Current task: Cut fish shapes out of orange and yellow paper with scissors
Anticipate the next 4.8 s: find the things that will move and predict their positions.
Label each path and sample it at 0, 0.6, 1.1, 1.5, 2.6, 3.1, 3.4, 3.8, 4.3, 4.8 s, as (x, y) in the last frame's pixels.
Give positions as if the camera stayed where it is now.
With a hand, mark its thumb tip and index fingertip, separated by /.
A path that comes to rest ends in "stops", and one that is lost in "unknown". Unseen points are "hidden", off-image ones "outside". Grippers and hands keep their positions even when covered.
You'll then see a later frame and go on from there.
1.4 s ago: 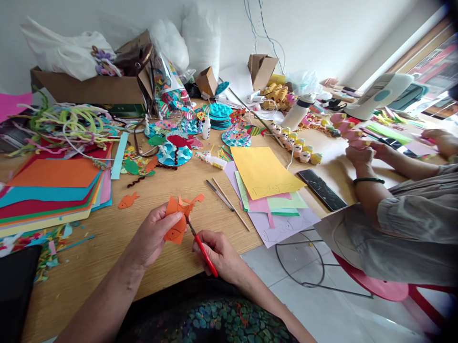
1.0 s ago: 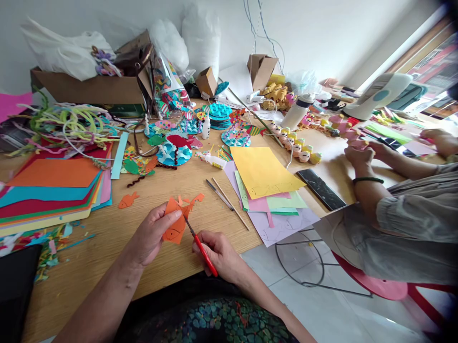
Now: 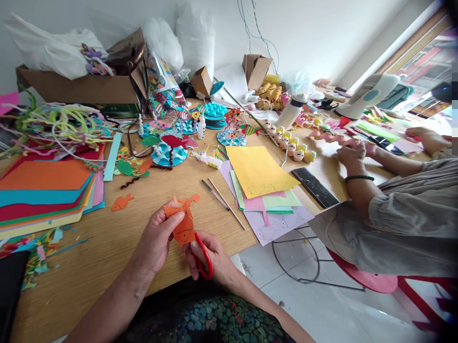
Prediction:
orange paper piece with a drawn fish: (182, 225) (190, 224) (190, 225) (191, 226) (190, 228) (189, 230) (190, 231) (189, 233) (187, 234) (184, 233)
left hand: (186, 213)/(180, 218) (188, 213)/(185, 223) (189, 215)/(185, 224) (190, 215)/(186, 223) (189, 214)/(184, 226) (190, 216)/(183, 227) (191, 215)/(183, 227) (192, 216)/(182, 227) (190, 216)/(182, 227) (187, 216)/(179, 226)
right hand: (191, 240)/(181, 253) (191, 238)/(181, 252) (191, 239)/(181, 251) (189, 240)/(182, 252) (196, 236)/(185, 252) (193, 237)/(182, 252) (194, 237)/(183, 253) (192, 236)/(193, 254) (194, 235)/(189, 254) (192, 231)/(187, 250)

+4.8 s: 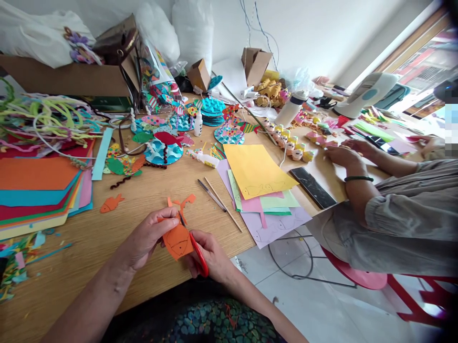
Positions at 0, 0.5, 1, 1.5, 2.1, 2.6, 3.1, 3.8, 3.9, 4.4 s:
red-handled scissors: (196, 249) (188, 234) (188, 203) (187, 195) (171, 202) (173, 205) (175, 227) (174, 242) stops
orange paper piece with a drawn fish: (177, 238) (171, 229) (170, 234) (155, 212) (131, 209) (132, 208) (120, 205) (129, 205) stops
left hand: (181, 220)/(171, 230) (176, 212)/(167, 222) (181, 223)/(179, 225) (163, 220)/(164, 221) (149, 213)/(150, 220) (147, 210)/(145, 223) (145, 208)/(144, 210) (153, 208)/(152, 208) (153, 208)/(153, 208) (155, 209)/(157, 211)
right hand: (185, 237)/(180, 256) (179, 225)/(178, 245) (174, 218)/(183, 210) (168, 207)/(178, 199) (148, 212)/(161, 204) (150, 216)/(164, 207) (160, 226)/(171, 235) (160, 236)/(171, 251) stops

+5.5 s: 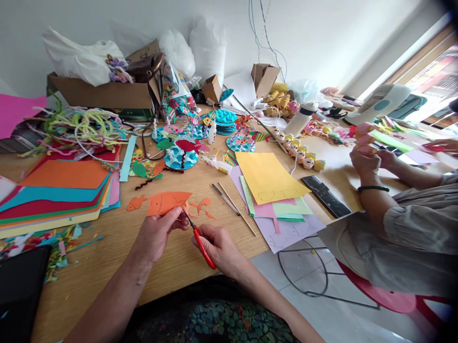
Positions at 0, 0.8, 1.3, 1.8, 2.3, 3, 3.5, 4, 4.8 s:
red-handled scissors: (200, 240) (201, 242) (200, 242) (201, 242) (201, 242) (209, 238) (210, 240) stops
orange paper piece with a drawn fish: (167, 202) (170, 204) (171, 204) (172, 204) (173, 206) (180, 213) (185, 223) (187, 227) (188, 227)
left hand: (185, 208)/(185, 209) (189, 211)/(188, 213) (187, 211)/(186, 212) (189, 211)/(188, 212) (189, 212)/(189, 213) (185, 211)/(183, 207) (194, 215)/(193, 216) (198, 214)/(197, 217) (198, 213)/(194, 219)
right hand: (192, 236)/(203, 249) (193, 236)/(202, 250) (191, 238)/(199, 250) (193, 238)/(202, 251) (193, 239)/(201, 250) (203, 235)/(212, 249) (200, 238)/(205, 250) stops

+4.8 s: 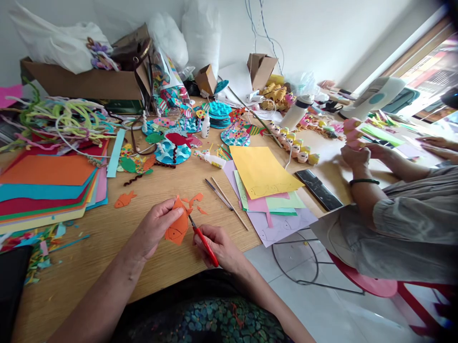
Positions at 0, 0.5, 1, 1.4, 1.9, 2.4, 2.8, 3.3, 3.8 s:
red-handled scissors: (202, 238) (202, 238) (203, 239) (203, 241) (204, 239) (213, 228) (198, 201) (212, 190) (205, 194)
orange paper piece with a drawn fish: (177, 224) (178, 225) (179, 227) (177, 229) (177, 228) (171, 220) (175, 233) (174, 200) (168, 207)
left hand: (187, 209)/(184, 215) (190, 210)/(186, 216) (192, 212)/(186, 220) (191, 214)/(187, 219) (192, 214)/(192, 218) (185, 211)/(185, 213) (190, 224)/(187, 224) (178, 210)/(177, 215) (184, 208)/(179, 211)
right hand: (191, 236)/(198, 248) (191, 234)/(199, 248) (191, 236)/(200, 249) (192, 236)/(199, 249) (192, 234)/(202, 247) (204, 225)/(207, 236) (183, 217)/(191, 207) (197, 193)/(205, 189) (188, 199)/(197, 197)

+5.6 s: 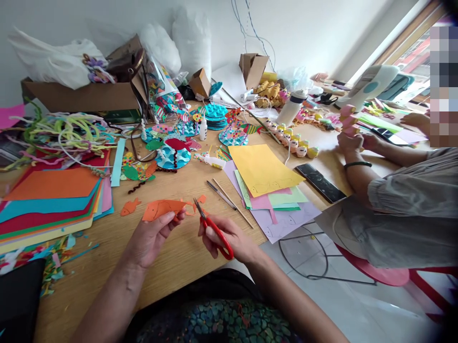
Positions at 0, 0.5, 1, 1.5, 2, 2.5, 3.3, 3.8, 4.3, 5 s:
red-handled scissors: (210, 227) (205, 246) (206, 243) (208, 244) (213, 244) (215, 247) stops
orange paper piece with a drawn fish: (163, 210) (164, 210) (167, 211) (169, 213) (172, 215) (175, 217) (180, 214) (181, 213) stops
left hand: (178, 212)/(179, 207) (177, 214)/(181, 212) (183, 216)/(185, 212) (184, 219)/(186, 217) (186, 224)/(191, 221) (188, 227)/(193, 225) (187, 223)/(192, 222) (188, 222)/(191, 223) (189, 219)/(191, 221) (192, 222)/(193, 226)
right hand: (199, 231)/(203, 238) (195, 247)/(200, 262) (197, 243)/(199, 257) (197, 242)/(199, 256) (200, 248)/(210, 257) (202, 251)/(215, 259) (204, 250)/(221, 256) stops

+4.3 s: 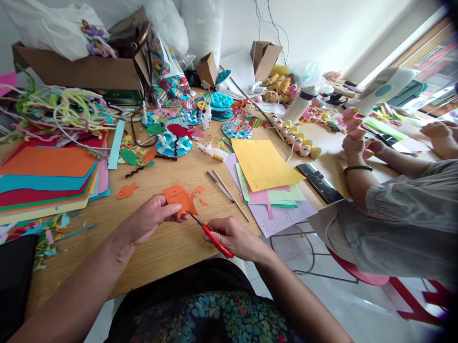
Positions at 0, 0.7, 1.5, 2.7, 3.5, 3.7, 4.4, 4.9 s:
orange paper piece with a drawn fish: (180, 201) (182, 203) (185, 203) (189, 196) (192, 197) stops
left hand: (187, 207)/(188, 209) (190, 210)/(191, 214) (192, 208)/(195, 210) (196, 202)/(192, 207) (201, 204)/(195, 206) stops
right hand: (200, 235)/(217, 244) (201, 236)/(218, 245) (202, 235)/(217, 244) (204, 226)/(196, 240) (207, 223)/(192, 236) stops

